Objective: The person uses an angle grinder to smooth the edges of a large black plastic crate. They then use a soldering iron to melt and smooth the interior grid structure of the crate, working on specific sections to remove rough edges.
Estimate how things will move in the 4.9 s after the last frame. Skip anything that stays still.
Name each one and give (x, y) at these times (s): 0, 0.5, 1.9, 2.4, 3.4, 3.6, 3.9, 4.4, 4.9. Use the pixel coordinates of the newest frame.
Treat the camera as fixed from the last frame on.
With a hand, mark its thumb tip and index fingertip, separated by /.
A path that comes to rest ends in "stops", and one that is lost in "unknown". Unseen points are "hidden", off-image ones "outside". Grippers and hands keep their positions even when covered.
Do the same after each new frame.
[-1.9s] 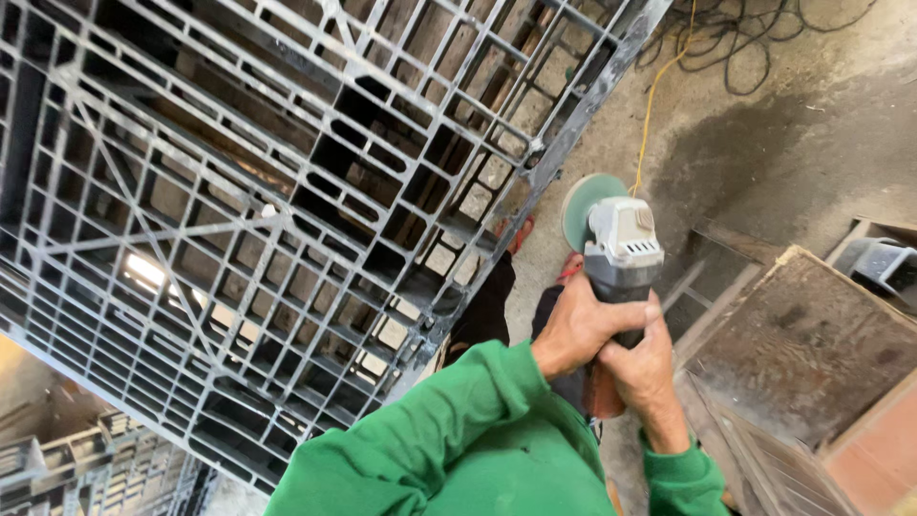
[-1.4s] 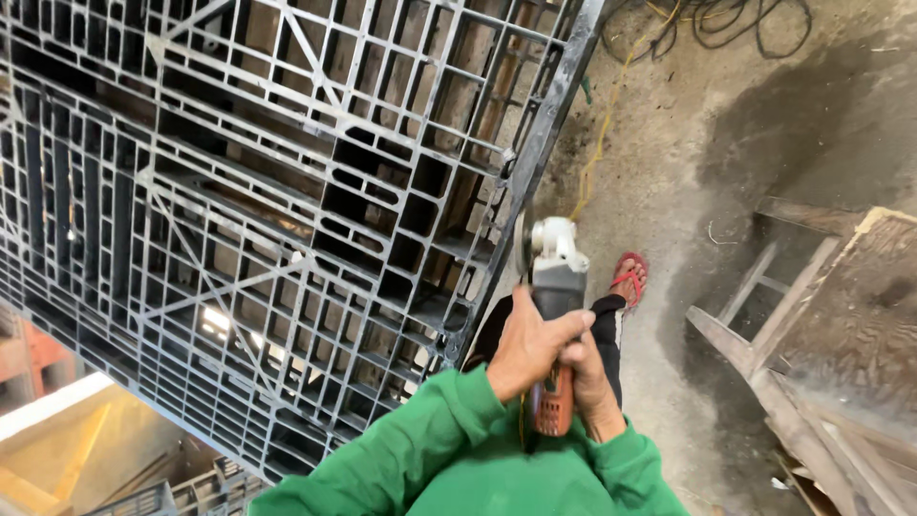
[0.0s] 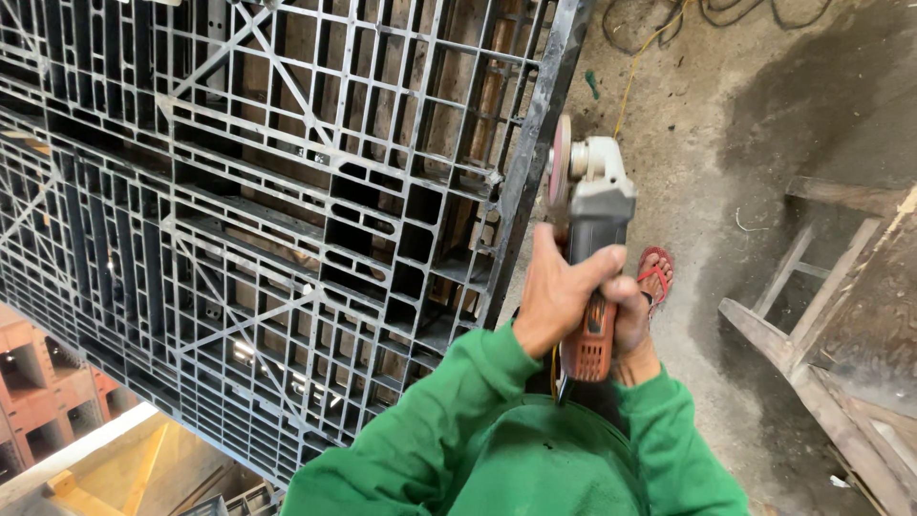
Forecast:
angle grinder with green disc: (595, 244) (629, 255) (668, 182) (651, 164) (512, 162) (497, 156) (486, 140) (481, 165) (491, 211)
left hand: (615, 255)/(572, 235) (638, 291)/(640, 257) (712, 203)/(722, 178) (682, 179)/(681, 142) (518, 159)/(517, 134) (496, 156)/(503, 130) (474, 134)/(492, 111) (478, 165)/(484, 137) (505, 216)/(503, 183)
right hand: (608, 286)/(569, 260) (622, 326)/(638, 258) (702, 263)/(687, 160) (714, 224)/(672, 127) (549, 208)/(507, 111) (533, 205)/(500, 105) (514, 190)/(484, 82) (521, 209)/(473, 116) (532, 255)/(481, 173)

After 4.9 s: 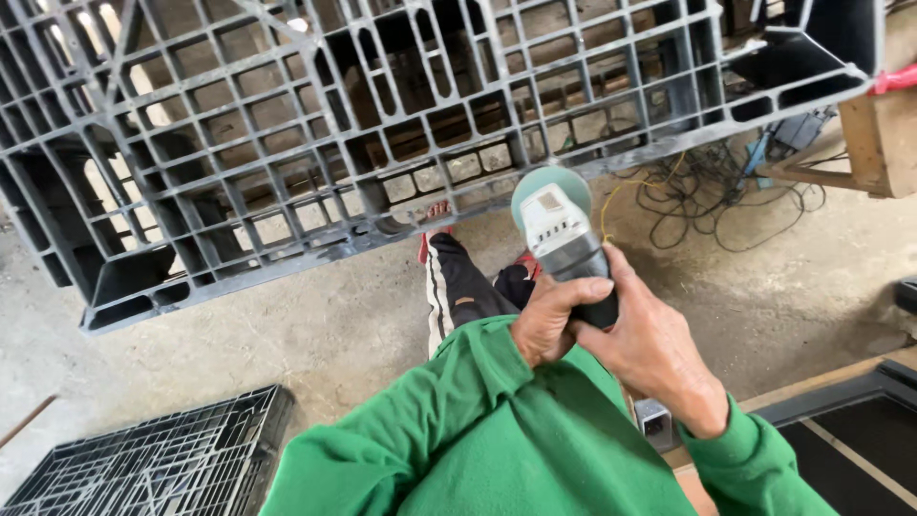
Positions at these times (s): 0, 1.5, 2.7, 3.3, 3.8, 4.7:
angle grinder with green disc: (576, 265) (915, 329) (709, 161) (671, 164) (653, 164) outside
left hand: (599, 288)/(606, 263) (797, 401)/(833, 332) (761, 188)/(757, 173) (721, 187)/(715, 171) (705, 186)/(700, 172) (826, 285)/(862, 190)
right hand: (576, 329)/(613, 243) outside/(905, 322) (706, 223)/(751, 132) (686, 227)/(714, 133) (672, 227)/(698, 134) outside/(878, 177)

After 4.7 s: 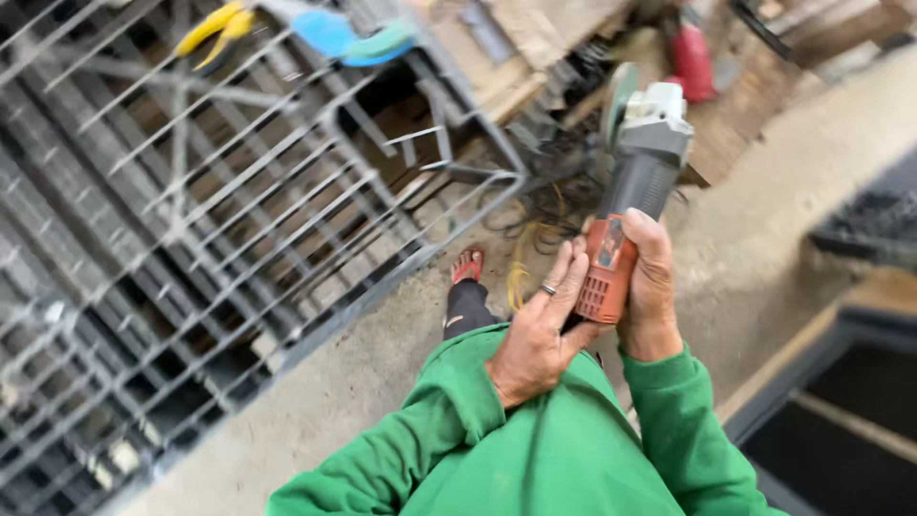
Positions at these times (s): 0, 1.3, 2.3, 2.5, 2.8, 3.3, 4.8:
angle grinder with green disc: (635, 193) (783, 163) (778, 142) (775, 144) (778, 151) (777, 122) (831, 84)
left hand: (604, 332)/(580, 253) (807, 170)/(791, 174) (814, 141)/(781, 143) (812, 143)/(776, 143) (816, 147)/(778, 147) (814, 116)/(777, 120) (886, 41)/(836, 53)
right hand: (637, 223)/(616, 222) (790, 160)/(793, 155) (768, 142)/(780, 147) (767, 143)/(776, 147) (769, 146)/(779, 152) (767, 123)/(774, 128) (850, 68)/(803, 66)

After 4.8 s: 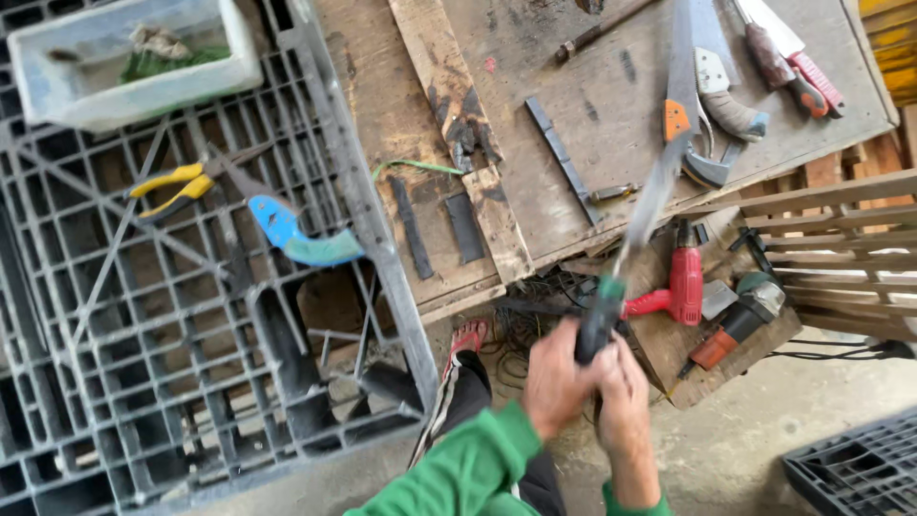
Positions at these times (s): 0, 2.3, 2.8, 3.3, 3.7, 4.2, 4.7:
soldering iron with green and black handle: (613, 284) outside outside outside outside outside outside
right hand: (606, 354)/(594, 326) outside outside outside outside outside outside

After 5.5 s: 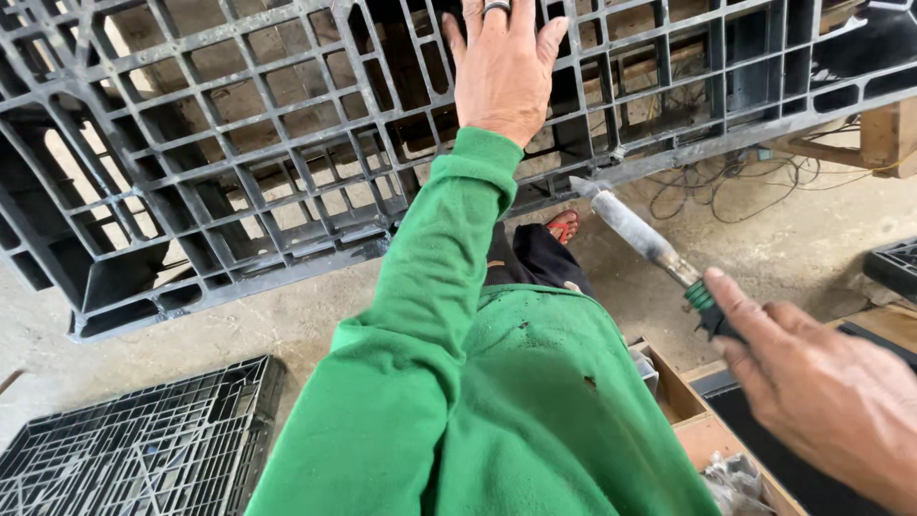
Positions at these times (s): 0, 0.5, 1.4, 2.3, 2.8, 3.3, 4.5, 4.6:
soldering iron with green and black handle: (683, 275) (691, 240) (655, 285) (686, 276) (647, 302) (647, 281) (700, 341) (692, 337)
left hand: (565, 22)/outside (575, 8)/outside (557, 13)/outside (550, 15)/(516, 5) (552, 12)/(519, 2) (560, 7)/outside (539, 42)/(509, 30) (541, 39)/(509, 30)
right hand: (727, 349)/(725, 275) (741, 309)/(722, 240) (657, 355)/(672, 291) (700, 335)/(716, 271) (687, 357)/(629, 332) (694, 329)/(627, 322) (749, 348)/(680, 354) (755, 353)/(685, 359)

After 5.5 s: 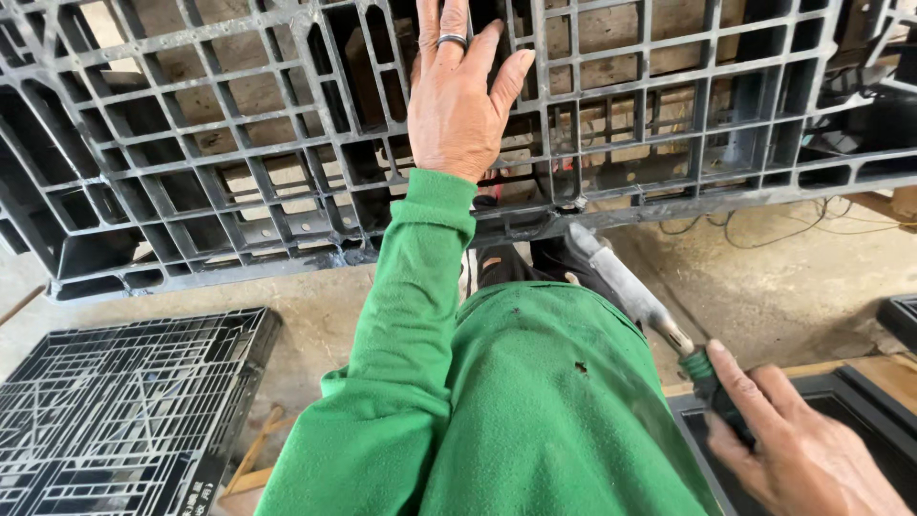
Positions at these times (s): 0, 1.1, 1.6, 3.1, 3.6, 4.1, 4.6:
soldering iron with green and black handle: (679, 344) (710, 288) (729, 270) (746, 231) (758, 235) (742, 251) (731, 252)
left hand: (528, 53)/(494, 26) (526, 87)/(477, 46) (531, 95)/(487, 65) (522, 68)/(482, 45) (523, 66)/(483, 45) (524, 60)/(479, 40) (520, 59)/(478, 41)
right hand: (719, 438)/(723, 350) (775, 368)/(749, 281) (800, 348)/(760, 266) (829, 300)/(786, 223) (841, 309)/(793, 221) (818, 323)/(778, 231) (797, 321)/(764, 235)

